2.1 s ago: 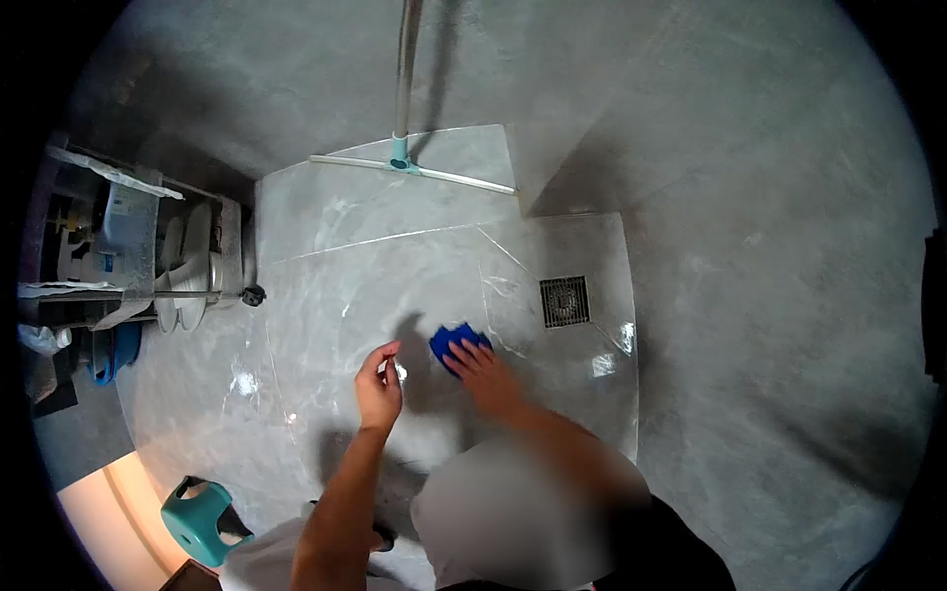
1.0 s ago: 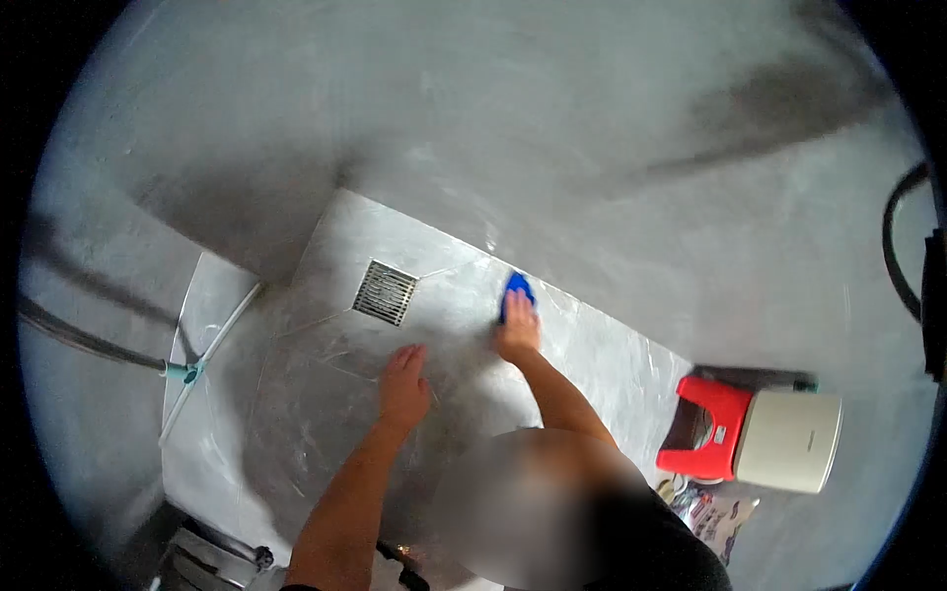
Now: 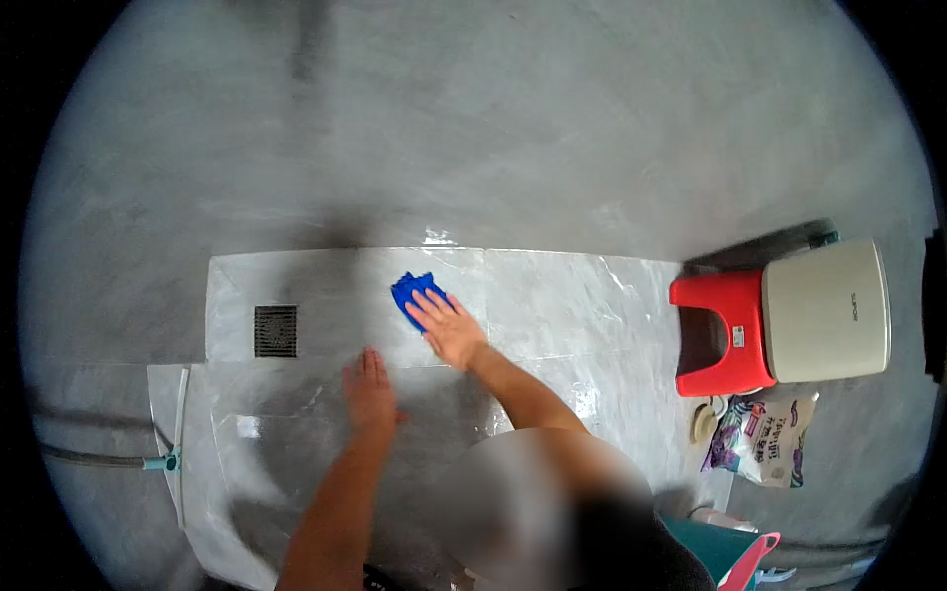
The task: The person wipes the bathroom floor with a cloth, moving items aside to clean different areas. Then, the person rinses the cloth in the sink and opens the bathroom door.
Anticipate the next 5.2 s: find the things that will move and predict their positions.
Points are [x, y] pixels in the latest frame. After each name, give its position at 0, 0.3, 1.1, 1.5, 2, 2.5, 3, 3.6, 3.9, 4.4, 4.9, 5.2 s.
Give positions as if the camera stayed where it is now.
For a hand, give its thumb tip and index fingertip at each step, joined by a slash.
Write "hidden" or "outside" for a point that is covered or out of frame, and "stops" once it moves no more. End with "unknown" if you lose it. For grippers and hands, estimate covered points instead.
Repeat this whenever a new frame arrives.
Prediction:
blue cleaning cloth: [419, 297] [498, 340] [632, 320] [632, 280] [657, 323] [676, 392] [649, 364] [647, 413] [649, 405] [670, 442] [616, 452] [590, 453]
left hand: [402, 416]/[374, 355] [423, 410]/[399, 348] [540, 396]/[549, 340] [558, 388]/[576, 340] [566, 398]/[584, 354] [584, 410]/[605, 369] [558, 396]/[577, 360] [541, 427]/[563, 389] [567, 446]/[590, 414] [578, 461]/[605, 434] [553, 470]/[584, 445] [526, 450]/[555, 422]
right hand: [431, 335]/[422, 301] [489, 384]/[489, 346] [608, 337]/[626, 316] [614, 298]/[626, 275] [637, 338]/[652, 318] [660, 412]/[674, 389] [632, 387]/[645, 361] [625, 434]/[634, 412] [638, 430]/[643, 408] [650, 456]/[667, 438] [604, 479]/[611, 453] [569, 477]/[579, 454]

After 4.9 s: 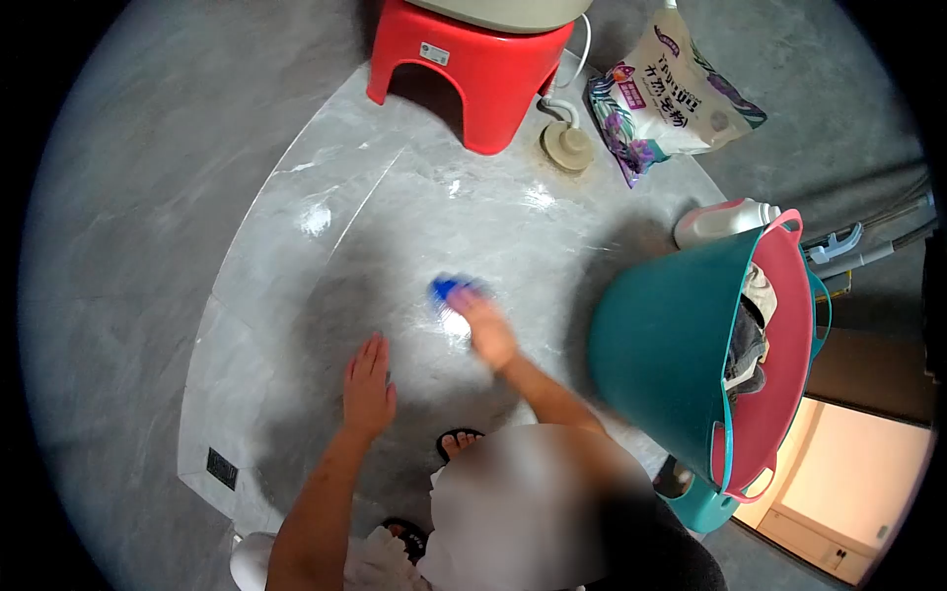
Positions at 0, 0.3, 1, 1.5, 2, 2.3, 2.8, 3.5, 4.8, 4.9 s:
blue cleaning cloth: [457, 293] [439, 315] [337, 358] [306, 399] [282, 449] [426, 464] [354, 483] [285, 446] [247, 458] [250, 449]
left hand: [389, 386]/[383, 342] [352, 392]/[342, 351] [310, 438]/[283, 408] [321, 465]/[286, 447] [356, 516]/[318, 504] [366, 521]/[329, 513] [364, 529]/[329, 527] [344, 517]/[310, 515] [344, 509]/[310, 506] [347, 508]/[313, 505]
right hand: [478, 326]/[449, 300] [446, 354]/[426, 330] [374, 368]/[337, 367] [345, 408]/[309, 413] [321, 454]/[292, 459] [444, 454]/[427, 473] [370, 481]/[358, 490] [310, 451]/[286, 454] [274, 458]/[248, 462] [278, 445]/[244, 452]

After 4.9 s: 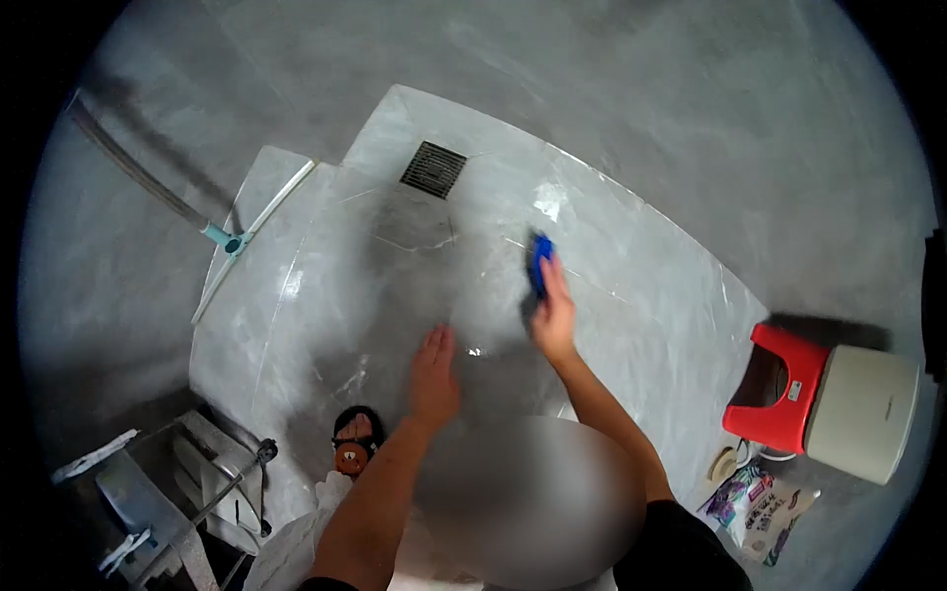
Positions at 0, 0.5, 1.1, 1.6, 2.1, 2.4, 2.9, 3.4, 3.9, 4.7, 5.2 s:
blue cleaning cloth: [542, 263] [537, 298] [602, 348] [610, 282] [592, 264] [678, 277] [620, 276] [581, 298] [557, 394] [519, 442] [468, 429]
left hand: [449, 376]/[447, 331] [483, 386]/[499, 347] [519, 383]/[546, 352] [540, 371]/[568, 341] [540, 362]/[565, 326] [524, 353]/[547, 316] [492, 354]/[511, 314] [472, 367]/[489, 325] [472, 436]/[497, 400] [458, 500]/[480, 470] [426, 505]/[438, 475]
right hand: [550, 304]/[546, 258] [546, 340]/[545, 299] [606, 381]/[619, 346] [595, 323]/[603, 287] [601, 285]/[599, 258] [650, 288]/[662, 263] [599, 315]/[612, 278] [587, 333]/[596, 292] [547, 420]/[549, 406] [511, 463]/[524, 445] [465, 450]/[467, 433]

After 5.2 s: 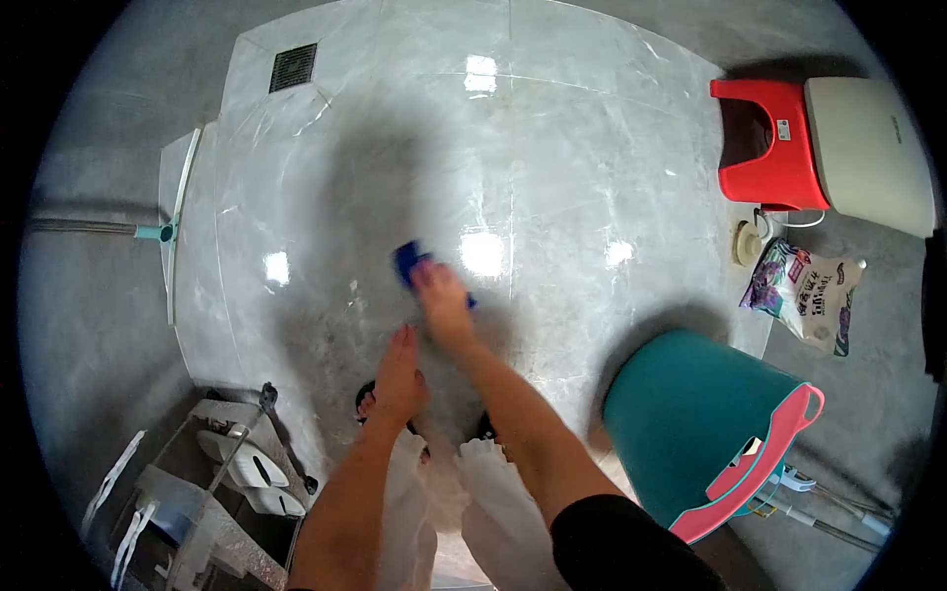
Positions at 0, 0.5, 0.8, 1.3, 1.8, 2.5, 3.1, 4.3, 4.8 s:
blue cleaning cloth: [417, 267] [492, 269] [402, 245] [342, 317] [335, 363] [501, 276] [487, 309] [638, 246] [656, 300]
left hand: [413, 372]/[410, 332] [405, 369]/[398, 330] [342, 374]/[318, 345] [308, 392]/[280, 372] [317, 408]/[289, 385] [370, 372]/[352, 338] [410, 360]/[406, 321] [480, 352]/[499, 315] [487, 352]/[508, 314]
right hand: [425, 292]/[418, 272] [468, 320]/[475, 278] [411, 286]/[394, 253] [377, 344]/[343, 324] [362, 394]/[334, 370] [482, 323]/[487, 282] [476, 354]/[476, 316] [599, 264]/[631, 243] [629, 294]/[659, 292]

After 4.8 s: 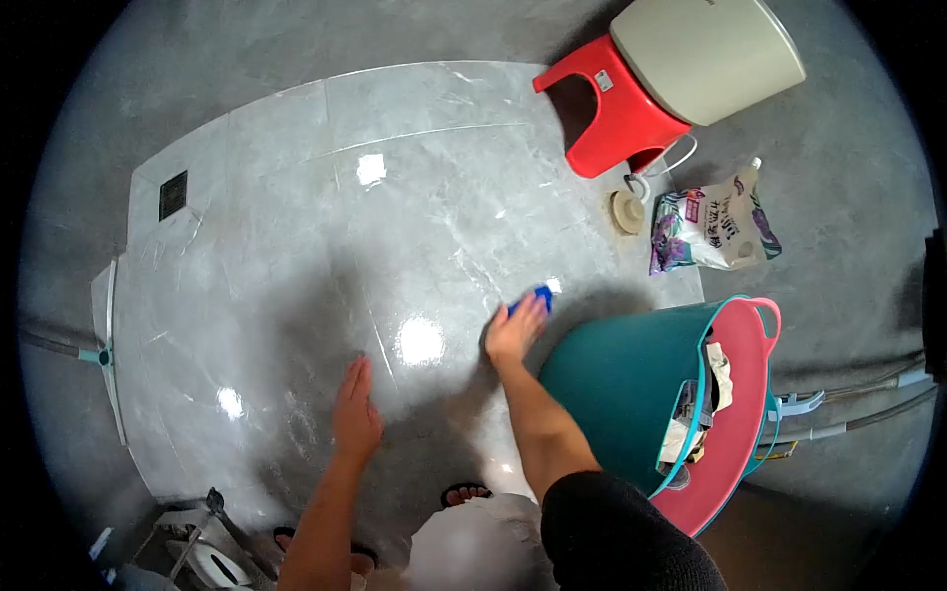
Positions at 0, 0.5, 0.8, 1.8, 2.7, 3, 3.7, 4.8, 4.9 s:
blue cleaning cloth: [534, 301] [448, 348] [538, 428] [647, 562] [672, 482] [716, 408] [734, 358] [617, 227] [593, 206]
teal and pink laundry basket: [669, 403] [669, 403] [669, 403] [556, 393] [218, 384] stops
white and purple detergent bag: [713, 225] [713, 225] [713, 225] [713, 225] [713, 225] [713, 225] [715, 202] [506, 108] [516, 107]
white bottle with pink label: hidden hidden hidden [714, 344] [714, 344] [714, 344] [725, 336] [531, 195] [525, 198]
left hand: [363, 404]/[366, 362] [389, 455]/[387, 406] [490, 506]/[482, 450] [448, 516]/[430, 508] [581, 571]/[582, 573] [708, 392]/[685, 387] [737, 238]/[726, 244] [488, 196]/[459, 192] [505, 209]/[466, 200]
right hand: [503, 307]/[535, 293] [462, 341]/[453, 324] [576, 394]/[556, 388] [681, 529]/[657, 526] [710, 427]/[663, 412] [735, 379]/[721, 393] [747, 333]/[734, 358] [585, 190]/[582, 185] [593, 201]/[589, 192]

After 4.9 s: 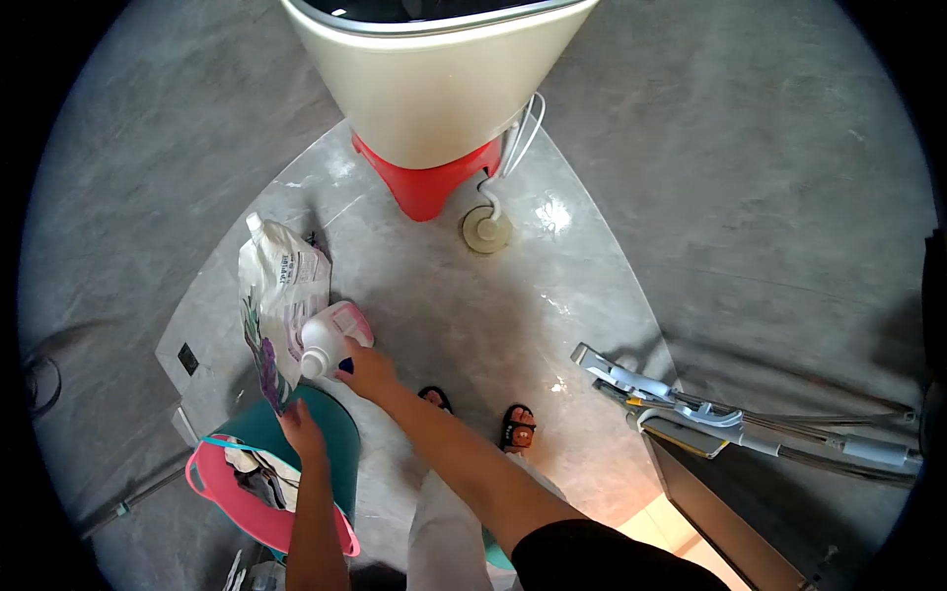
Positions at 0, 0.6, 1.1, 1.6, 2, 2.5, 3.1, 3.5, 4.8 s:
blue cleaning cloth: [346, 365] [556, 265] [571, 183] [544, 182] [552, 179] [551, 156] [601, 225] [605, 234] [597, 285]
white and purple detergent bag: [284, 303] [295, 271] stops
left hand: [298, 401]/[288, 392] [505, 311]/[503, 292] [511, 253]/[520, 238] [508, 247]/[518, 231] [505, 247]/[514, 230] [507, 243]/[516, 230] [530, 256]/[539, 244] [547, 268]/[556, 257] [572, 278]/[585, 261]
right hand: [339, 370]/[349, 343] [540, 282]/[548, 259] [557, 197]/[568, 178] [548, 191]/[549, 172] [531, 197]/[547, 176] [537, 176]/[542, 157] [582, 239]/[597, 222] [584, 247]/[599, 231] [583, 299]/[595, 278]

